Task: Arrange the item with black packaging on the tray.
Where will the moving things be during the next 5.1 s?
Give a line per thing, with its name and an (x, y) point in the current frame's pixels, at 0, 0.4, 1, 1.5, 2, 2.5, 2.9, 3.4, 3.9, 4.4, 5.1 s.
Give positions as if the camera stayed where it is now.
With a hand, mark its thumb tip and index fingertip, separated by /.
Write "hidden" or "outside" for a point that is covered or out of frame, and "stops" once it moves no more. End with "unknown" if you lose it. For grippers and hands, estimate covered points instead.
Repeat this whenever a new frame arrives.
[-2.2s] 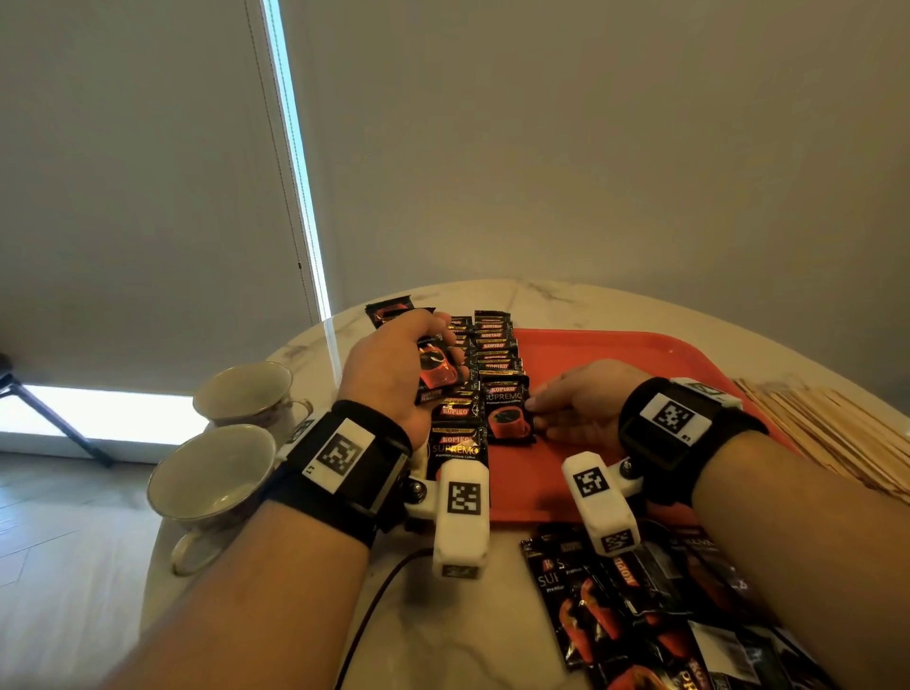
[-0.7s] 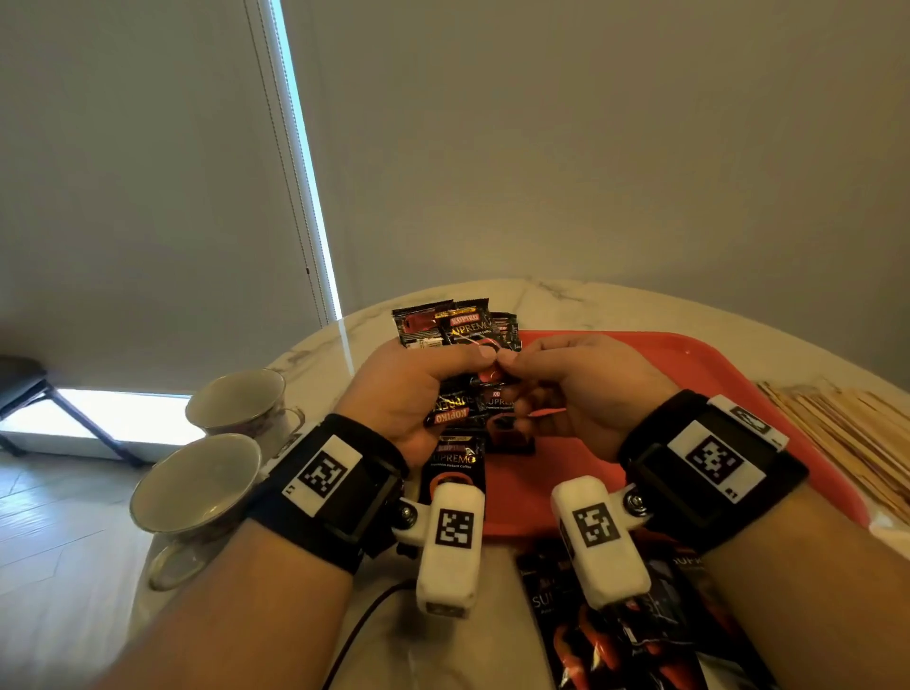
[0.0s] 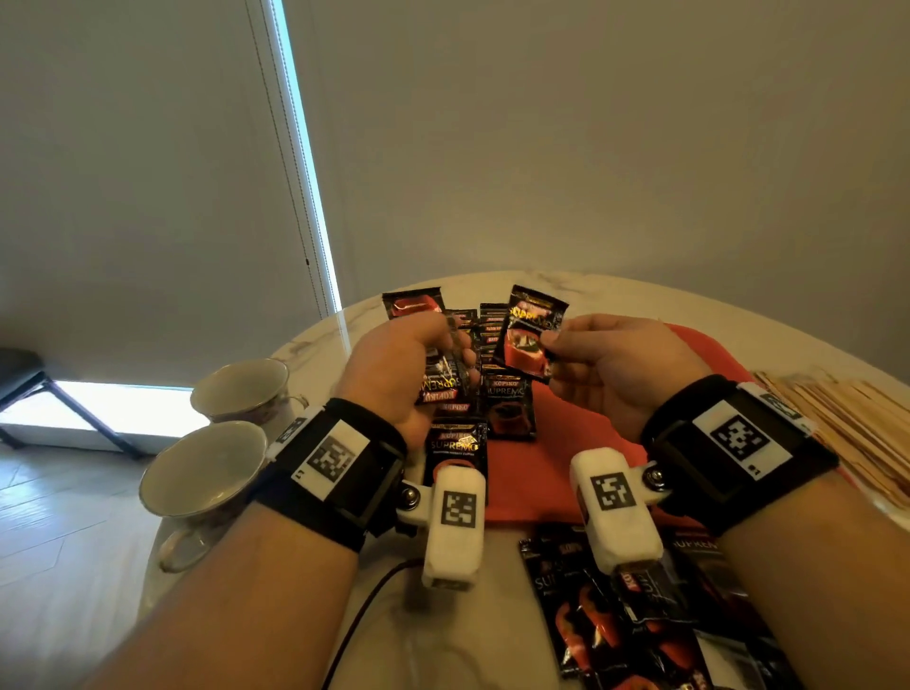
black coffee sachet: (529, 331) (517, 415) (509, 415) (516, 422) (516, 422) (516, 422) (516, 422) (516, 422) hidden hidden hidden
black coffee sachet: hidden hidden hidden (454, 336) (516, 319) (478, 337) (509, 346) (520, 371) (518, 437) (512, 440) (516, 446)
black coffee sachet: (418, 313) (407, 311) (407, 311) (422, 314) (449, 328) (423, 314) (451, 323) (420, 316) (421, 322) (422, 324) (465, 338)
left hand: (452, 351)/(462, 329) (431, 343)/(445, 326) (436, 341)/(448, 328) (473, 336)/(469, 331) (500, 346)/(496, 329) (476, 337)/(474, 325) (502, 353)/(502, 326) (460, 319)/(457, 318) (451, 320)/(449, 316) (452, 317)/(452, 315) (476, 326)/(477, 320)
right hand: (538, 342)/(550, 336) (544, 422)/(546, 419) (531, 419)/(540, 423) (533, 350)/(542, 362) (536, 325)/(540, 309) (507, 345)/(504, 311) (531, 307)/(533, 309) (545, 372)/(552, 368) (537, 427)/(541, 424) (529, 424)/(540, 420) (487, 378)/(494, 365)

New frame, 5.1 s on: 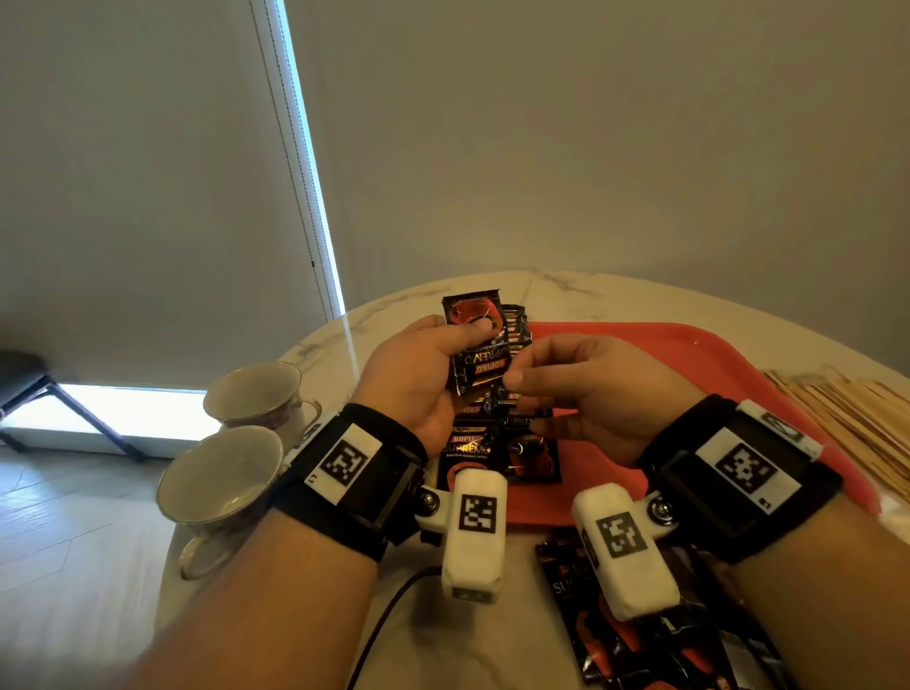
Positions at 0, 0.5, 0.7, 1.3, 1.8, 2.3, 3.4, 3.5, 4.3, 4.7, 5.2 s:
black coffee sachet: (478, 341) (527, 358) (544, 350) (544, 428) (529, 465) stops
bunch of black coffee sachets: (654, 626) (654, 626) (654, 626) (654, 626) (654, 626) (654, 626) (654, 626) (654, 626) (654, 626) outside outside
left hand: (489, 329)/(489, 323) (505, 339)/(508, 338) (509, 343)/(511, 340) (459, 309)/(459, 315) (483, 393)/(487, 393) (499, 433)/(494, 429) (468, 292)/(455, 303) (461, 289)/(454, 298) (566, 331)/(564, 323) outside outside
right hand: (502, 382)/(508, 368) (545, 312)/(542, 307) (558, 295)/(558, 285) (568, 425)/(568, 413) (554, 437)/(560, 444) (565, 413)/(562, 430) (565, 281)/(555, 328) (567, 264)/(560, 314) (560, 314)/(558, 331) (716, 536)/(730, 516) (629, 614)/(644, 584)

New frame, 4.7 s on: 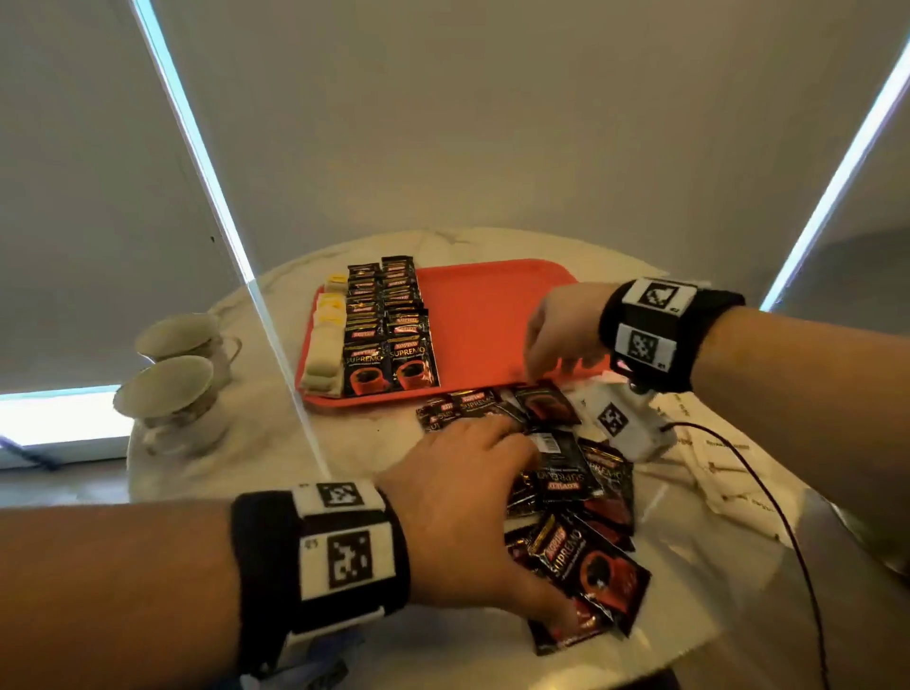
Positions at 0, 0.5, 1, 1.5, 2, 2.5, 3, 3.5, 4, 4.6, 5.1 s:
bunch of black coffee sachets: (555, 491) (470, 472) (437, 485) (415, 511) (395, 498) (354, 482) (350, 467) (336, 483) (340, 480) (328, 479) (356, 413)
left hand: (581, 622)/(547, 459) (454, 567)/(464, 483) (401, 557)/(442, 403) (377, 536)/(409, 444) (339, 579)/(379, 410) (340, 518)/(332, 421) (352, 483)/(336, 417) (311, 567)/(304, 427) (301, 510)/(285, 427) (302, 472)/(290, 429) (304, 430)/(319, 389)
right hand: (521, 377)/(533, 366) (468, 429)/(482, 416) (551, 506)/(557, 471) (469, 581)/(479, 525) (479, 571)/(397, 427) (378, 545)/(346, 427) (348, 487)/(327, 412) (353, 486)/(330, 430) (357, 497)/(318, 433) (313, 518)/(286, 444) (346, 410)/(321, 392)

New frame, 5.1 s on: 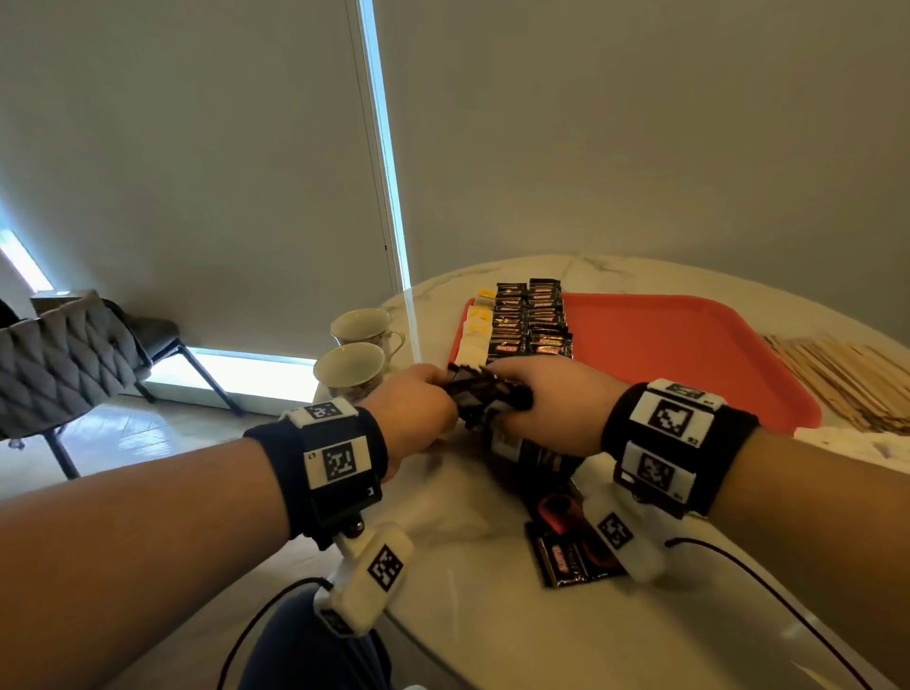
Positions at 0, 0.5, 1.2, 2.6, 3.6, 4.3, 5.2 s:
bunch of black coffee sachets: (500, 420) (556, 341) (563, 335) (579, 287) (575, 294) (549, 289) (540, 302)
pair of black coffee sachets: (572, 541) (572, 541) (580, 545) (496, 302) hidden hidden hidden
left hand: (448, 426)/(465, 392) (513, 293)/(526, 303) (607, 554)/(554, 456) (487, 304)/(495, 272) (577, 291)/(580, 295) (564, 277)/(552, 273) (570, 301)/(579, 287)
right hand: (490, 415)/(470, 394) (533, 340)/(517, 316) (555, 324)/(541, 319) (576, 276)/(570, 272) (580, 285)/(561, 288) (570, 273)/(561, 262) (549, 265)/(543, 237)

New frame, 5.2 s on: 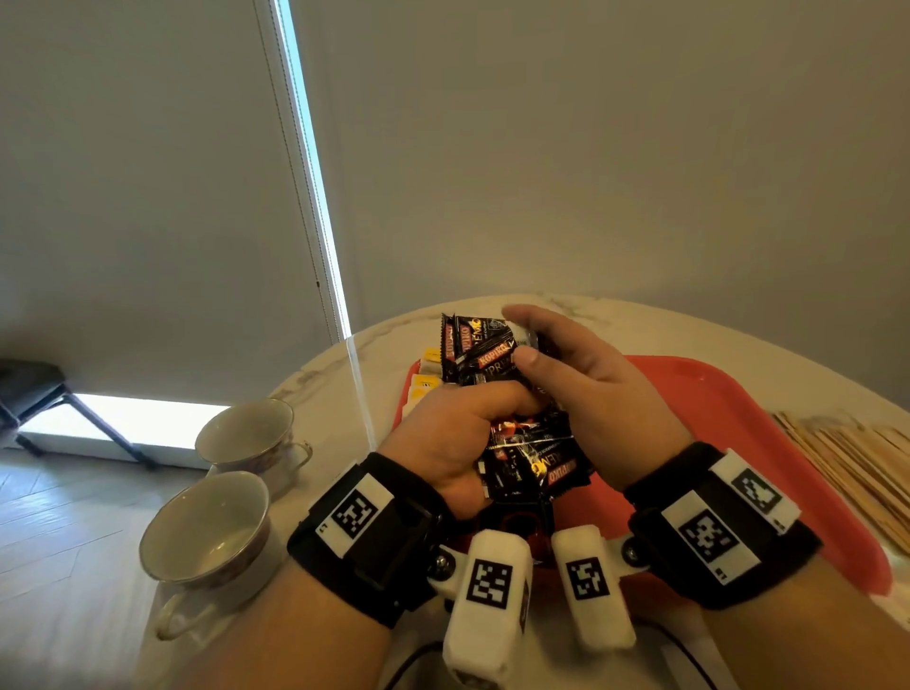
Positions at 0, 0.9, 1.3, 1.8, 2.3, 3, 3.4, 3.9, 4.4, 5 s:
bunch of black coffee sachets: (505, 405) (479, 391) (477, 387) (476, 387) (465, 381) (432, 367) (432, 368) (433, 371) stops
black coffee sachet: hidden (551, 335) (535, 384) (529, 384) (525, 349) (544, 360) stops
left hand: (547, 408)/(558, 380) (511, 394)/(515, 367) (509, 358)/(507, 359) (518, 415)/(520, 378) (491, 366)/(502, 371) (459, 363)/(455, 355) (459, 366)/(453, 357) (464, 370)/(454, 362) stops
right hand: (516, 354)/(506, 311) (550, 353)/(556, 327) (531, 391)/(528, 366) (542, 345)/(531, 356) (529, 379)/(542, 374) (562, 371)/(569, 370) (559, 369)/(566, 372) (566, 360)/(566, 365) (558, 381)/(557, 392) (564, 382)/(564, 388)

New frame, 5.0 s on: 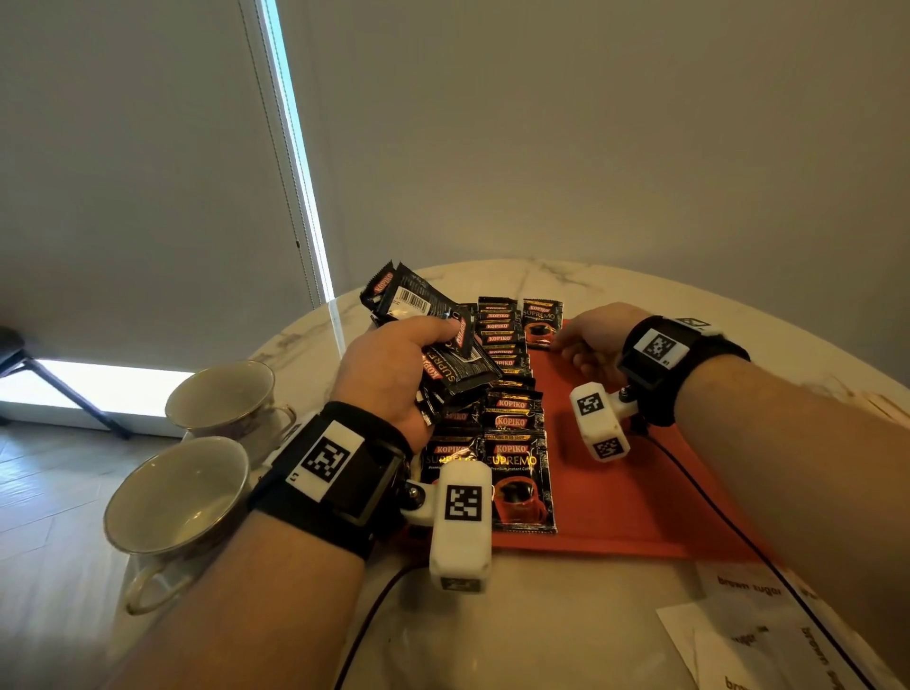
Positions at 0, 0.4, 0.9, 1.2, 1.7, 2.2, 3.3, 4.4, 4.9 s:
bunch of black coffee sachets: (432, 334) (438, 345) (434, 343) (445, 340) (453, 348) (453, 351) (432, 338) (440, 335) (427, 341)
black coffee sachet: hidden hidden hidden (448, 319) (503, 291) (507, 316) (563, 319) hidden (549, 343)
black coffee sachet: hidden hidden hidden hidden (471, 362) (478, 375) (455, 356) (481, 349) (509, 267)
left hand: (464, 334)/(449, 324) (469, 344)/(461, 339) (466, 343)/(457, 335) (486, 350)/(475, 342) (466, 297)/(487, 312) (496, 332)/(502, 334) (455, 330)/(467, 321) (470, 315)/(479, 313) (443, 309)/(450, 308)
right hand: (559, 347)/(559, 353) (561, 333)/(562, 339) (556, 329)/(560, 339) (538, 289)/(539, 300) (529, 301)/(524, 283) (544, 320)/(517, 306) (577, 341)/(573, 335) (496, 322)/(507, 332) (530, 265)/(544, 254)

